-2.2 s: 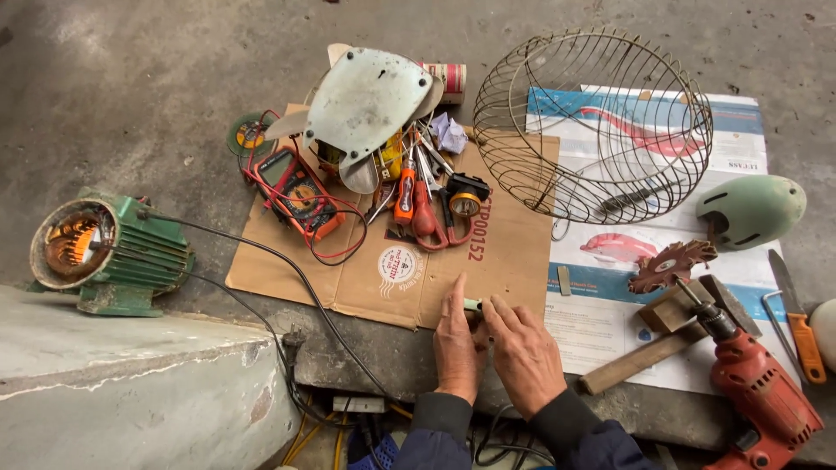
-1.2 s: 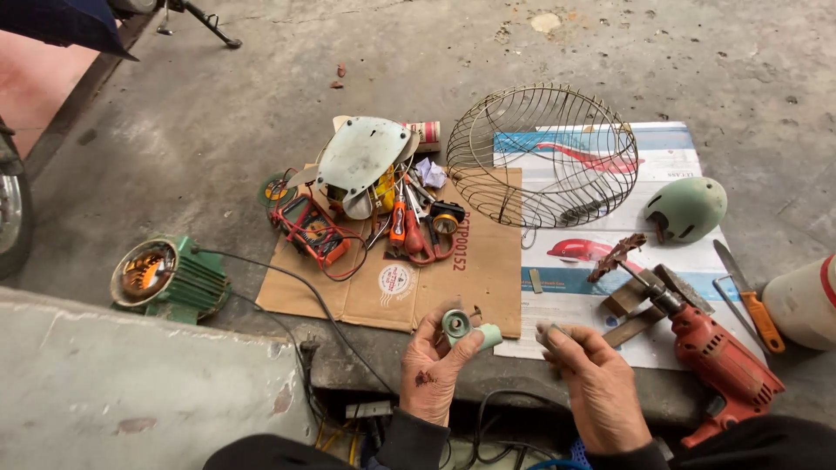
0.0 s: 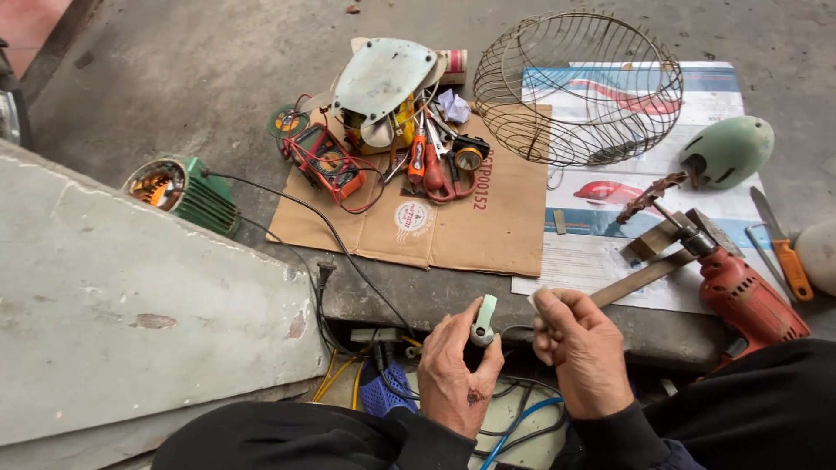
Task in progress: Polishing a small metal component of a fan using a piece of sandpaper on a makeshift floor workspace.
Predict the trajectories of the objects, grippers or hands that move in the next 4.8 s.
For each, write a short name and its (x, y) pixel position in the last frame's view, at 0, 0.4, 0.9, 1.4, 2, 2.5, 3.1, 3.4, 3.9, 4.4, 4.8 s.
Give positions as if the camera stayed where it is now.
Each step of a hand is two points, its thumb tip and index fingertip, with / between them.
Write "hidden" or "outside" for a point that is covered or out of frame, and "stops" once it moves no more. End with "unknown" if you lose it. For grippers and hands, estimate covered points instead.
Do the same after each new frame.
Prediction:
small grey piece of sandpaper: (538, 299) (524, 300) (515, 301) (504, 310) (515, 299) (514, 305) (517, 304) (535, 296) (508, 313) (516, 307) (515, 328)
left hand: (490, 344)/(478, 301) (496, 350)/(487, 310) (500, 357)/(493, 317) (501, 354)/(492, 317) (505, 354)/(496, 320) (502, 352)/(496, 314) stops
right hand: (550, 297)/(544, 296) (531, 305)/(530, 310) (512, 312)/(517, 320) (507, 315)/(510, 326) (509, 310)/(511, 323) (513, 311)/(517, 325) (516, 309)/(516, 319) (514, 311)/(516, 321) (510, 319)/(508, 331) (513, 318)/(513, 329) (507, 325)/(507, 335)

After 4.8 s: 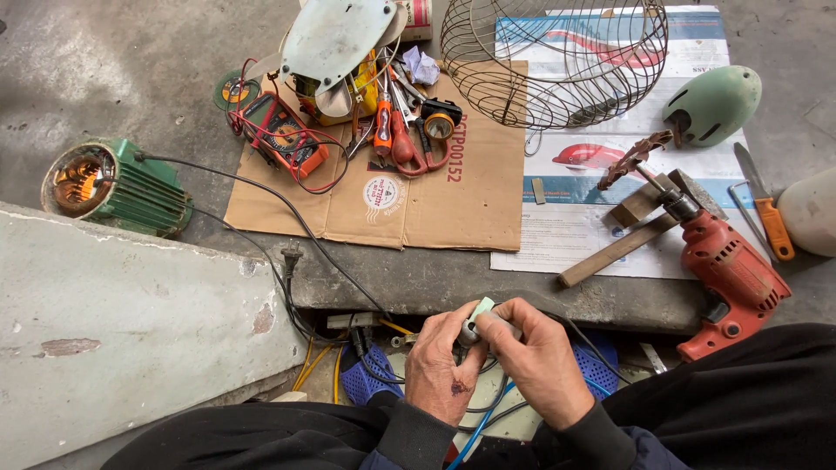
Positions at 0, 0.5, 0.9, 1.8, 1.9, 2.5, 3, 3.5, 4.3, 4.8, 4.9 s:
small grey piece of sandpaper: (495, 322) (519, 280) (504, 336) (491, 304) (493, 311) (492, 333) (491, 335) (531, 332) (503, 337) (495, 339) (492, 339)
left hand: (482, 347)/(477, 304) (490, 348)/(484, 303) (493, 353)/(488, 310) (480, 338)/(480, 303) (477, 338)/(478, 301) (482, 343)/(477, 296) (484, 346)/(484, 297) (468, 343)/(473, 294) (457, 330)/(467, 293) (467, 330)/(468, 293) (466, 331)/(468, 292)
right hand: (487, 321)/(487, 331) (521, 290)/(525, 302) (489, 334)/(493, 296) (497, 308)/(505, 316) (499, 319)/(502, 325) (502, 355)/(503, 332) (505, 359)/(502, 335) (534, 353)/(533, 335) (510, 361)/(504, 334) (506, 363)/(502, 340) (504, 364)/(500, 340)

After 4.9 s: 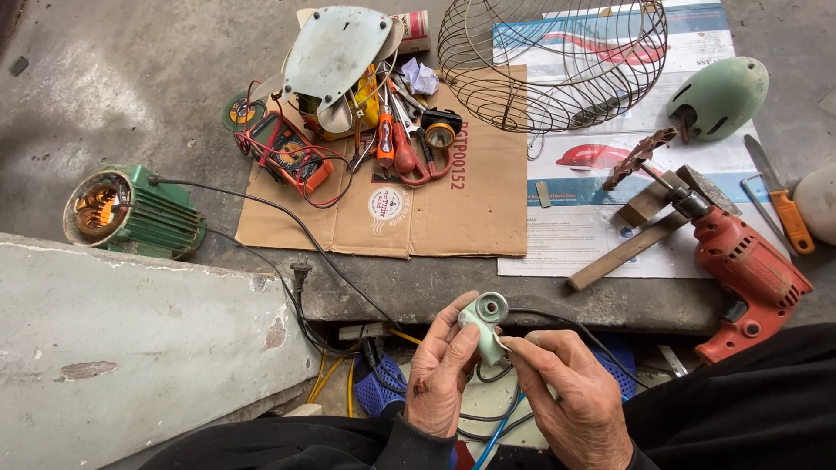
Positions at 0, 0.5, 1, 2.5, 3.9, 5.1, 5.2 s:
pale green fan pivot joint with metal link arm: (485, 326) (488, 328) (491, 328) (466, 319) (502, 307) (486, 304) (485, 306)
small grey piece of sandpaper: (500, 342) (517, 334) (522, 336) (540, 313) (529, 272) (499, 318) (505, 325)
left hand: (474, 335)/(474, 295) (482, 339)/(475, 300) (490, 346)/(477, 306) (446, 320)/(450, 296) (485, 329)/(475, 299) (482, 328)/(474, 323) (479, 327)/(470, 321)
right hand: (513, 368)/(508, 344) (522, 353)/(516, 340) (513, 345)/(520, 342) (537, 329)/(530, 321) (533, 285)/(522, 274) (505, 331)/(509, 325) (506, 335)/(510, 327)

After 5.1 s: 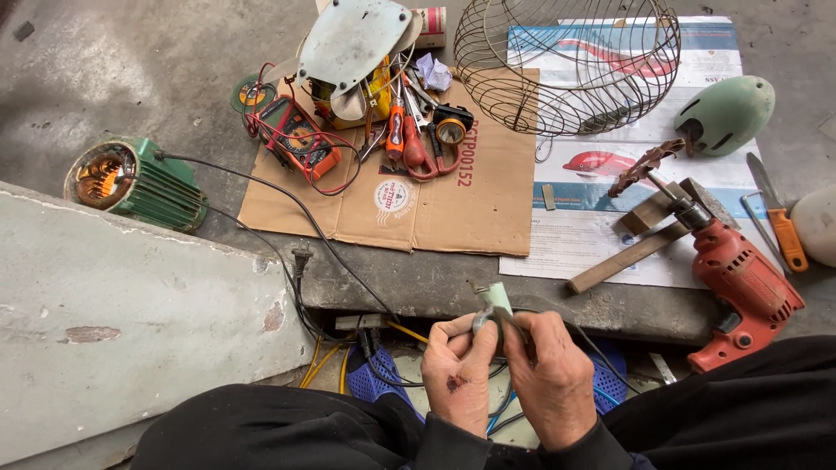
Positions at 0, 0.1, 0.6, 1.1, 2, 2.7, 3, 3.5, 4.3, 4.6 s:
pale green fan pivot joint with metal link arm: (492, 305) (491, 308) (487, 310) (492, 312) (482, 314) (484, 313) (481, 311) (486, 309) (504, 321) (498, 325)
small grey piece of sandpaper: (506, 320) (510, 327) (522, 328) (524, 307) (503, 315) (510, 321) (510, 325) (512, 315) (524, 309) (519, 314)
left hand: (488, 329)/(479, 324) (485, 327)/(474, 322) (471, 324)/(465, 318) (471, 313)/(477, 314) (469, 317)/(464, 301) (474, 320)/(462, 301) (468, 318)/(460, 301) (487, 328)/(466, 303) (520, 356)/(486, 311) (516, 356)/(483, 307)
right hand: (511, 333)/(516, 327) (511, 337)/(516, 329) (520, 342)/(526, 333) (525, 316)/(517, 312) (500, 329)/(498, 328) (500, 328)/(505, 326) (497, 332)/(502, 331) (503, 321)/(508, 321) (522, 318)/(520, 319) (522, 326)/(525, 319)

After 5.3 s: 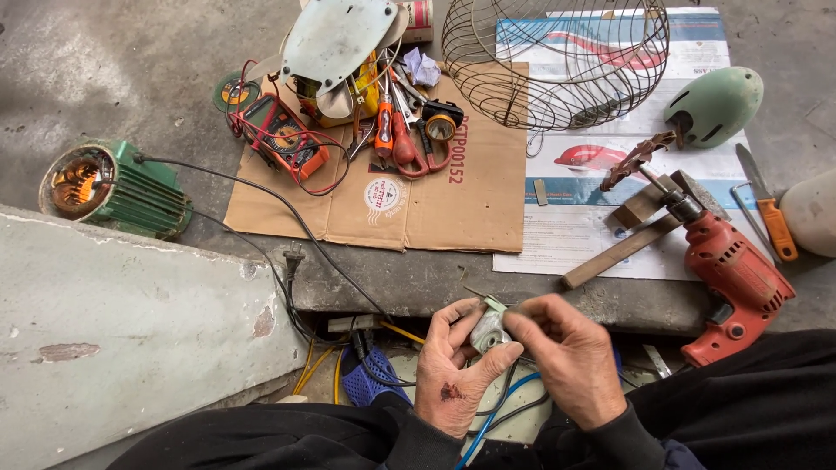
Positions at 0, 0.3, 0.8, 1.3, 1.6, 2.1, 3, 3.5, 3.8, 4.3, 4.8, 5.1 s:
small grey piece of sandpaper: (507, 316) (513, 307) (517, 315) (509, 309) (514, 310) (514, 313) (522, 305) (519, 315) (515, 314) (509, 316) (511, 314) (516, 313)
left hand: (515, 357)/(476, 307) (516, 357)/(478, 305) (489, 338)/(474, 307) (506, 358)/(481, 308) (491, 344)/(471, 301) (505, 349)/(473, 302) (513, 351)/(478, 302) (506, 348)/(471, 302) (509, 351)/(471, 302) (516, 355)/(471, 303) (528, 367)/(477, 302) (529, 370)/(480, 303)
right hand: (514, 325)/(514, 318) (518, 319)/(519, 316) (519, 325)/(519, 306) (515, 320)/(505, 321) (514, 324)/(501, 318) (512, 323)/(499, 312) (530, 304)/(509, 310) (521, 323)/(520, 323) (516, 324)/(518, 327) (513, 324)/(515, 324) (515, 324)/(517, 327) (521, 321)/(522, 325)

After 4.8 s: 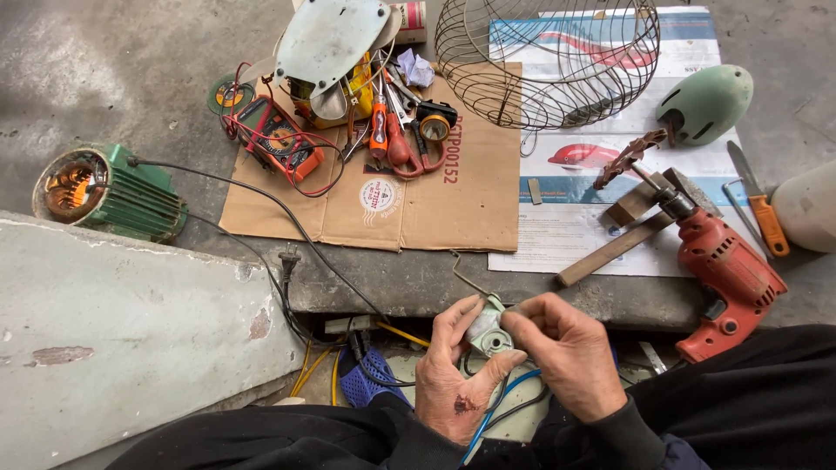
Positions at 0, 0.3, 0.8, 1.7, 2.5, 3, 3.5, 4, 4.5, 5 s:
pale green fan pivot joint with metal link arm: (489, 329) (490, 330) (488, 325) (486, 318) (505, 320) (479, 324) (502, 325) (499, 325) (482, 316) (475, 317)
small grey piece of sandpaper: (507, 315) (512, 314) (508, 314) (501, 320) (532, 299) (512, 315) (518, 309) (546, 294) (478, 323) (481, 314)
left hand: (524, 367)/(473, 303) (526, 370)/(475, 304) (507, 353)/(464, 300) (474, 331)/(457, 299) (508, 347)/(481, 302) (501, 357)/(465, 297) (474, 336)/(466, 300) (483, 337)/(485, 305) (481, 340)/(461, 294) (490, 346)/(459, 294)
right hand: (511, 325)/(513, 328) (517, 321)/(518, 325) (513, 323)/(511, 320) (502, 331)/(502, 331) (530, 298)/(532, 308) (512, 326)/(517, 332) (514, 323)/(528, 331) (545, 311)/(545, 302) (497, 359)/(480, 331) (501, 346)/(485, 317)

